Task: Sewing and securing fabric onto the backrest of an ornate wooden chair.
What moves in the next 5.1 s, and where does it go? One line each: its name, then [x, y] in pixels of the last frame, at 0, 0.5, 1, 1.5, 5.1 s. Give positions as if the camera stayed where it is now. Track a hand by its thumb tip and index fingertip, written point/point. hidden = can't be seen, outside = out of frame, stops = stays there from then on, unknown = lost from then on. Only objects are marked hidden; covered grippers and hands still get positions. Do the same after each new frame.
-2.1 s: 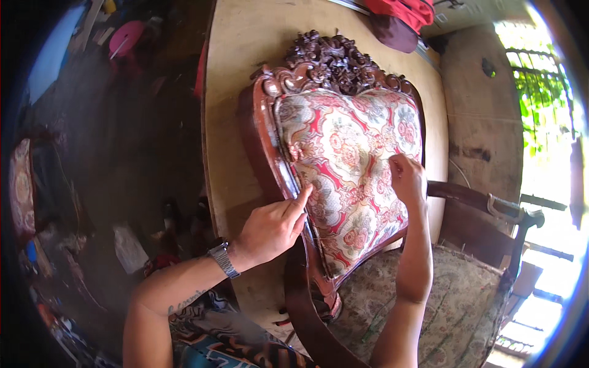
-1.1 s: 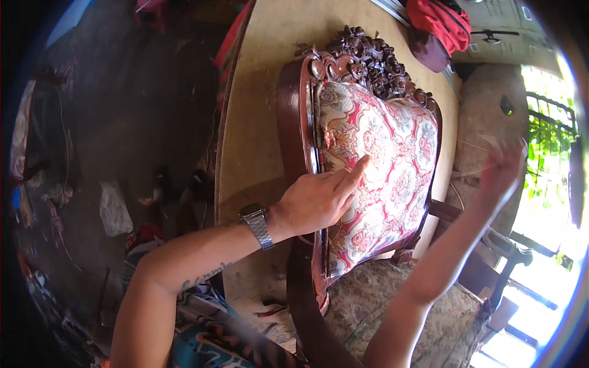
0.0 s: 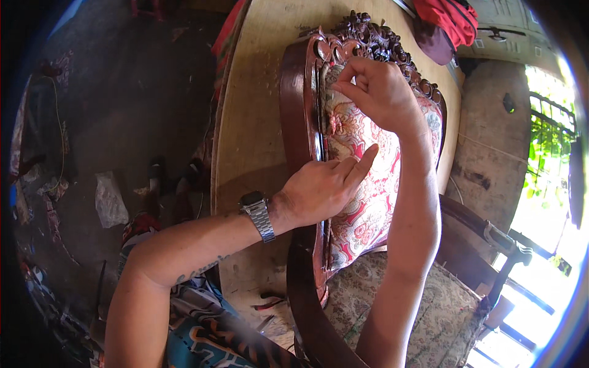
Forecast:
left hand: [353, 185]/[371, 146] [352, 185]/[373, 146] [352, 187]/[371, 145] [352, 186]/[373, 144] [305, 132]/[297, 117]
right hand: [338, 82]/[346, 81] [332, 83]/[338, 77] [332, 85]/[339, 83] [333, 88]/[340, 86] [379, 230]/[387, 225]

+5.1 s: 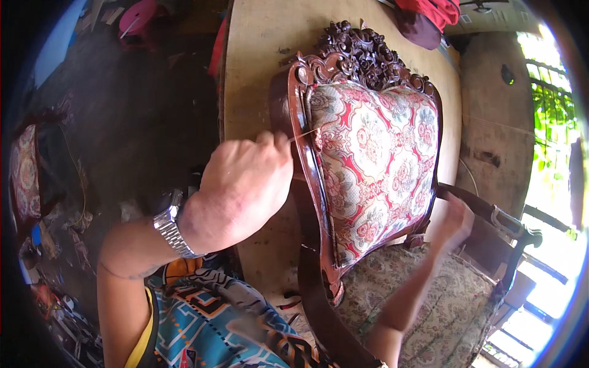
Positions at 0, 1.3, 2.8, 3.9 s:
tan sewing thread: [303, 135] [326, 252] hidden hidden
left hand: [284, 159]/[277, 146] [320, 230]/[312, 183] [328, 198]/[339, 159] [334, 204]/[337, 159]
right hand: [376, 226]/[384, 220] [341, 115]/[344, 116] [320, 104]/[328, 104] [316, 108]/[316, 104]

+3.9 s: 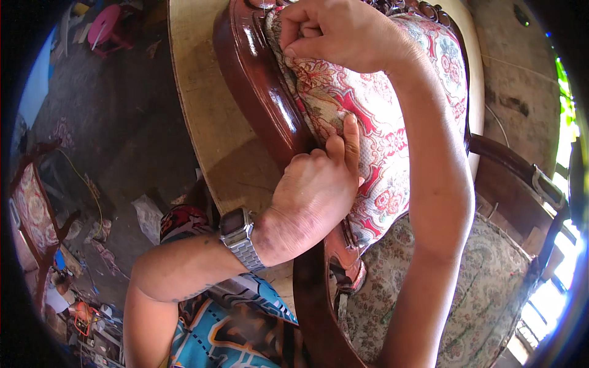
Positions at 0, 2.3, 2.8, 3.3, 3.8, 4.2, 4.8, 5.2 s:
tan sewing thread: hidden hidden [526, 219] [272, 152] [310, 203] [320, 237] [253, 125] [254, 117]
red-handled cutting pliers: [303, 292] [303, 292] [303, 292] [303, 292] [303, 292] [303, 292] [308, 301] [312, 308]
right hand: [295, 52]/[295, 48] [303, 93]/[306, 86] [555, 244]/[561, 231] [447, 136]/[458, 128] [307, 79]/[322, 68] [306, 48]/[332, 45] [446, 100]/[442, 95] [399, 114]/[421, 100]

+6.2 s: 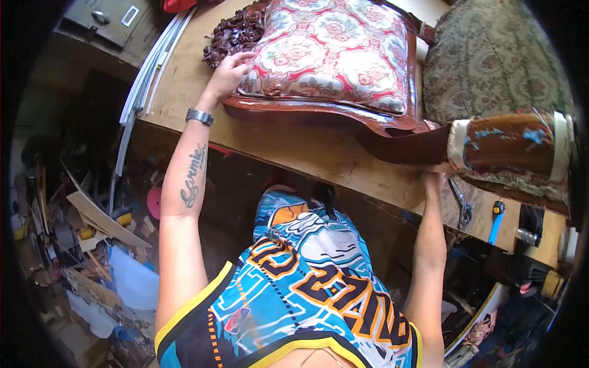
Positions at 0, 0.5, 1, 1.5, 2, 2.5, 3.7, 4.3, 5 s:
tan sewing thread: hidden hidden hidden hidden hidden hidden [243, 126] [274, 148] [278, 132]
red-handled cutting pliers: [405, 184] [354, 184] [300, 104] [297, 99] [301, 101] [305, 106] hidden [422, 182] [422, 182]
left hand: [254, 66]/[257, 55] [282, 94]/[277, 57] [286, 99]/[284, 61] [287, 100]/[285, 61] [288, 103]/[287, 63] [287, 105]/[287, 63] [216, 156]/[212, 135] [276, 214]/[264, 201] [437, 166]/[410, 109]
right hand: [429, 169]/[434, 169] [353, 192]/[348, 197] [302, 110]/[308, 126] [299, 107]/[306, 122] [303, 107]/[308, 120] [296, 112]/[303, 130] [425, 176]/[423, 175] [319, 48]/[327, 46] [316, 20]/[311, 24]

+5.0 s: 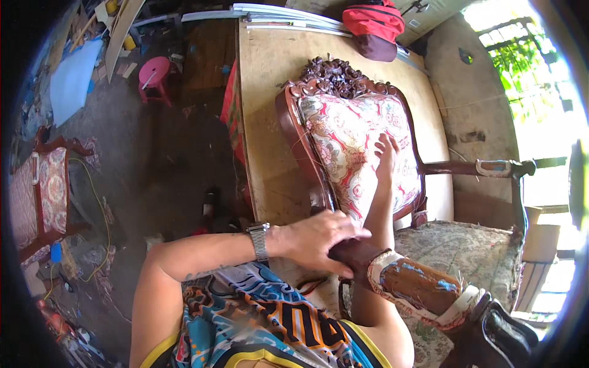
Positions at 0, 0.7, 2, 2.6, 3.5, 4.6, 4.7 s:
curved upholstery needle: hidden [364, 144] [319, 140] [319, 139] [317, 133] hidden hidden
tan sewing thread: [295, 144] [298, 136] hidden [306, 167] [306, 166] hidden hidden
left hand: [349, 274]/[369, 229] [364, 145]/[369, 151] [314, 157]/[308, 155] [311, 128]/[315, 123] [314, 127]/[313, 124] [312, 153]/[305, 148] [314, 155]/[307, 149]
right hand: [382, 135]/[377, 133] [387, 136]/[381, 137] [325, 149]/[326, 143] [325, 150]/[326, 144] [322, 140]/[320, 134] [321, 147]/[320, 139] [321, 147]/[320, 139]

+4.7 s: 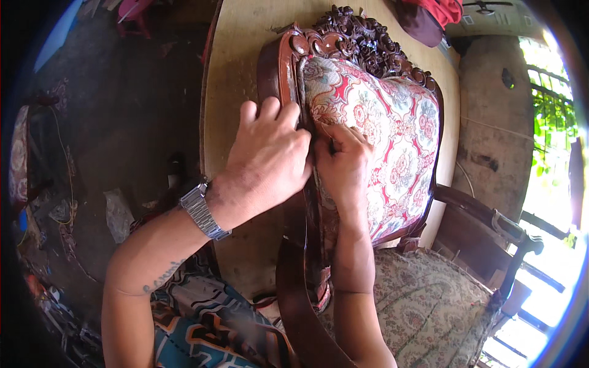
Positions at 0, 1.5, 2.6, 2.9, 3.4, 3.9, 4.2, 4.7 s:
curved upholstery needle: hidden hidden [322, 94] [314, 93] [311, 98] [313, 99] [313, 98] [314, 103]
tan sewing thread: hidden [275, 144] [258, 135] [254, 134] [256, 133] stops
left hand: [304, 155]/[296, 143] [304, 177]/[321, 131] [297, 174]/[314, 137] [299, 173]/[315, 137] [301, 174]/[318, 140] [308, 174]/[319, 138] stops
right hand: [320, 141]/[321, 128] [329, 158]/[330, 147] [339, 89]/[340, 85] [330, 85]/[332, 80] [320, 91]/[321, 85] [321, 87]/[323, 81] [320, 88]/[323, 82] [318, 98]/[321, 93]

